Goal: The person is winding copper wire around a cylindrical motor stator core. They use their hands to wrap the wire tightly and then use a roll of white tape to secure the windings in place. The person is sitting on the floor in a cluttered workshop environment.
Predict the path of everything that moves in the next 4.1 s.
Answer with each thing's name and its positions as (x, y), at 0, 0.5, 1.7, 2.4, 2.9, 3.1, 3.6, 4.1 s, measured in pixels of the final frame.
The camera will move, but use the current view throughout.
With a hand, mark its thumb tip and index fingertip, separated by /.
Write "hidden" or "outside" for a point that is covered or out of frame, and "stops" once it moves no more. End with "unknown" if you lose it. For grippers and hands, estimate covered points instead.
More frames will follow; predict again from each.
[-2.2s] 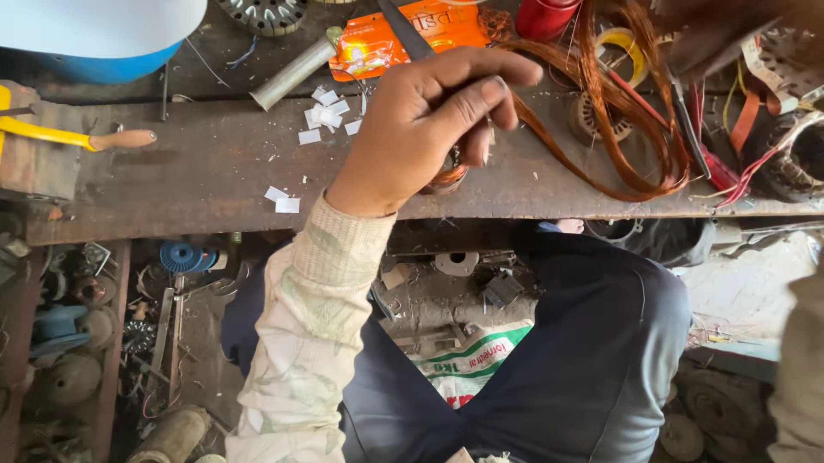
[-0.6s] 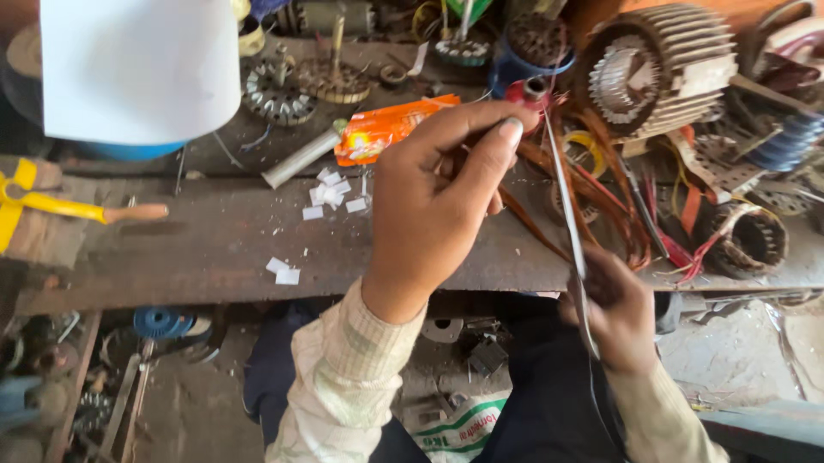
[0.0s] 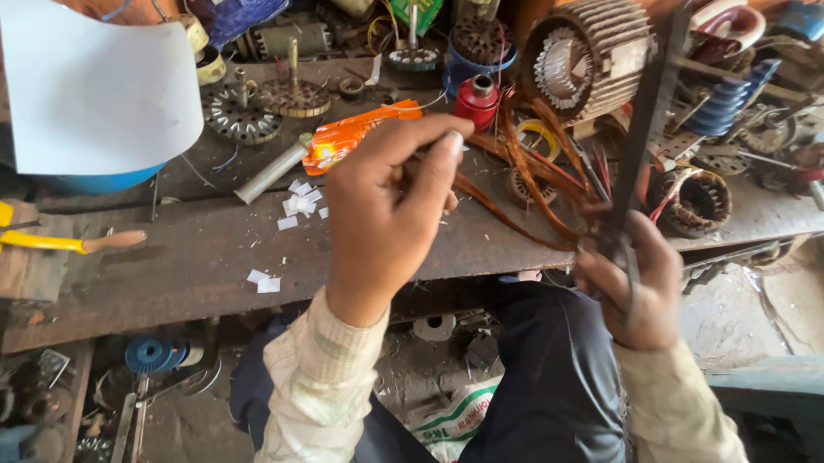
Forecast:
large metal scissors: (631, 180) (406, 157) (392, 169) stops
left hand: (453, 142)/(466, 127) outside (393, 279)/(388, 247) (397, 271)/(387, 257) (398, 274)/(387, 263) (373, 248)/(359, 239) (382, 234)/(376, 217) (386, 231)/(382, 222)
right hand: (574, 260)/(584, 217) (423, 188)/(436, 156) (418, 276)/(405, 243) (409, 269)/(408, 252) (419, 269)/(410, 249) (432, 236)/(421, 218) (404, 224)/(399, 207) (402, 223)/(403, 217)

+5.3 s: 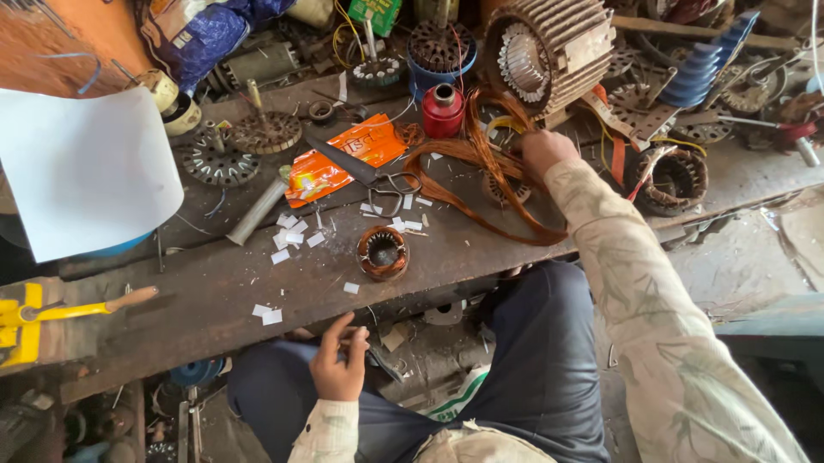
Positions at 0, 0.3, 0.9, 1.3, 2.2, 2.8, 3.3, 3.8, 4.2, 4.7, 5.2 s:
long copper wire coil: (512, 165) (519, 167) (517, 178) (517, 178) (517, 178) (516, 168) (500, 164) (494, 167) (489, 196) (480, 194) (480, 194)
roll of masking tape with yellow core: (506, 132) (506, 132) (506, 132) (506, 132) (506, 132) (506, 132) (506, 132) (506, 132) (506, 132) (498, 142) (526, 142)
dark-handled metal pliers: hidden hidden (544, 146) (546, 149) (577, 144) (588, 169) stops
left hand: (361, 332)/(349, 316) (366, 329)/(358, 314) (368, 325)/(361, 312) (367, 327)/(360, 314) (373, 327)/(365, 316) (376, 328)/(371, 320) (379, 329)/(375, 320) (382, 329)/(377, 320) (382, 329)/(377, 320) (382, 332)/(378, 325) (377, 357)/(368, 352)
right hand: (529, 160)/(517, 152) (529, 163)/(515, 148) (544, 149)/(548, 140) (543, 172)/(577, 154) (587, 159)/(602, 144) (541, 162)/(548, 155) (529, 164)/(534, 155) (551, 178)/(555, 169) (527, 182)/(529, 173) (520, 159)/(508, 142) (534, 176)/(536, 158)

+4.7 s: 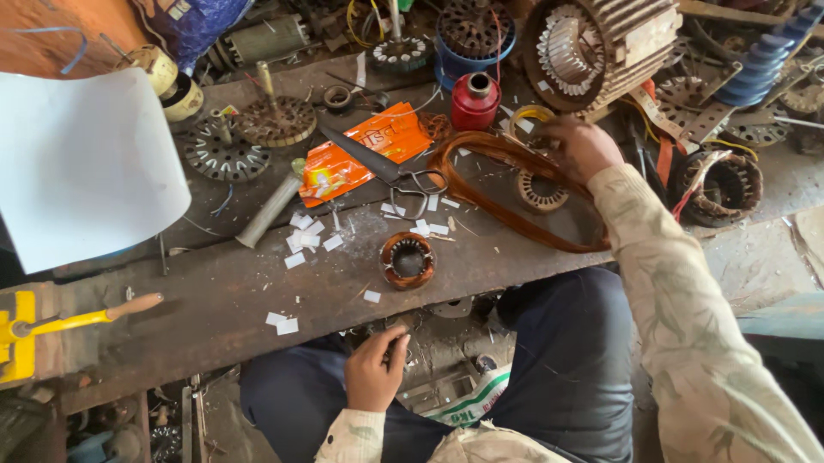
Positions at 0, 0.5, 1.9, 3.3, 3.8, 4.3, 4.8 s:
roll of masking tape with yellow core: (532, 126) (572, 135) outside outside outside outside outside
left hand: (406, 337)/(401, 329) (401, 367)/(393, 362) outside outside outside outside outside
right hand: (556, 147)/(544, 127) (582, 173)/(584, 152) outside outside outside/(494, 422) outside outside

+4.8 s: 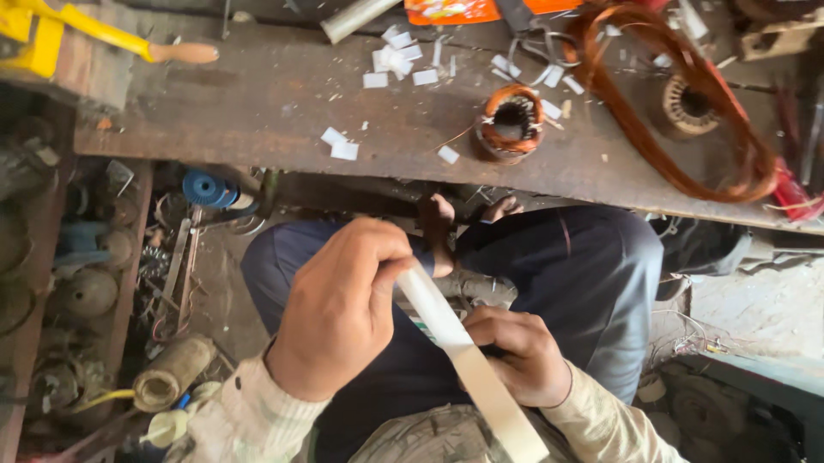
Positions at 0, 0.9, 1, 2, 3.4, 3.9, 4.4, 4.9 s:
roll of masking tape with yellow core: (500, 409) (354, 107) (356, 101) (393, 69) stops
strip of white tape: (431, 306) (318, 204) (337, 222) (601, 105) (513, 115) (516, 113) stops
left hand: (405, 257)/(395, 247) (320, 236)/(254, 233) (340, 253)/(273, 251) (476, 167)/(457, 159) (506, 129)/(494, 102) (507, 124)/(498, 97) (504, 120)/(491, 100) (494, 121)/(483, 122)
right hand: (463, 363)/(466, 349) (370, 87)/(386, 79) (374, 85)/(392, 76) (607, 113)/(620, 92) (529, 114)/(542, 111) stops

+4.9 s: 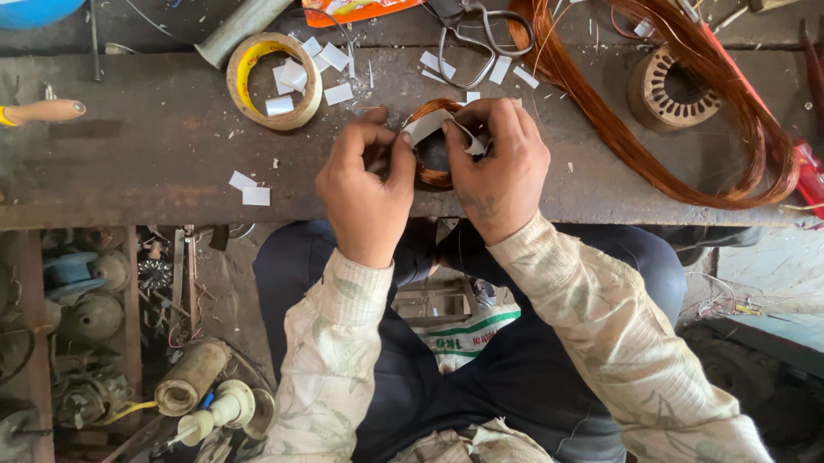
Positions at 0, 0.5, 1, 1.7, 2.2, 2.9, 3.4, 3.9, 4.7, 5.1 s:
strip of white tape: (433, 122) (435, 123) (441, 119) (443, 118) (437, 112) (445, 115) (470, 132) (471, 126) hidden hidden
left hand: (402, 136)/(387, 142) (425, 130)/(407, 107) (424, 122)/(412, 112) (428, 117)/(421, 103) (424, 116)/(413, 95) (429, 112)/(420, 108) (465, 117)/(456, 78) (460, 109)/(453, 104) (424, 144)/(429, 103) (423, 122)/(424, 107)
right hand: (449, 126)/(468, 119) (448, 126)/(469, 117) (453, 121)/(480, 115) (454, 114)/(476, 103) (456, 123)/(475, 99) (460, 124)/(478, 107) (482, 142)/(494, 128) (485, 130)/(502, 123) (454, 135)/(449, 105) (446, 122)/(446, 106)

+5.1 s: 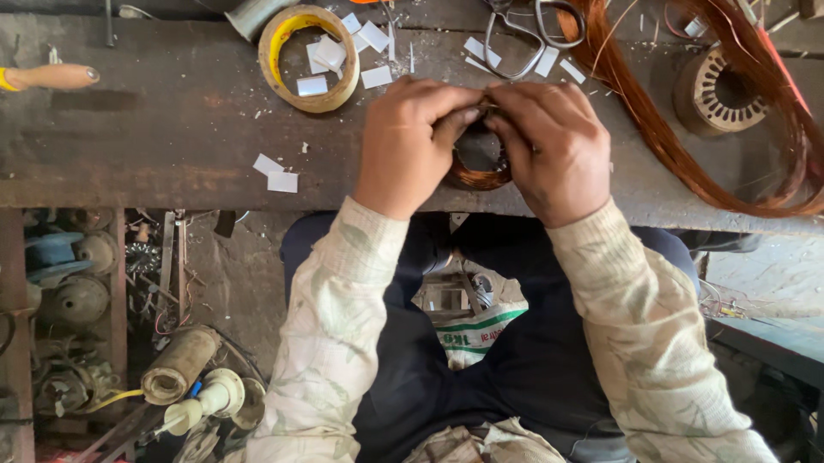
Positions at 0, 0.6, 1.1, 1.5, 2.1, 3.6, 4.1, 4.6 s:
left hand: (471, 109)/(475, 93) (461, 123)/(415, 128) (455, 129)/(438, 134) (465, 116)/(445, 121) (444, 123)/(442, 123) (457, 104)/(456, 93) (470, 125)/(468, 100) (475, 120)/(460, 102)
right hand: (498, 111)/(501, 93) (499, 100)/(507, 75) (489, 117)/(477, 81) (489, 128)/(480, 85) (487, 120)/(483, 97) (498, 131)/(494, 87) (489, 122)/(488, 87) (488, 121)/(489, 91)

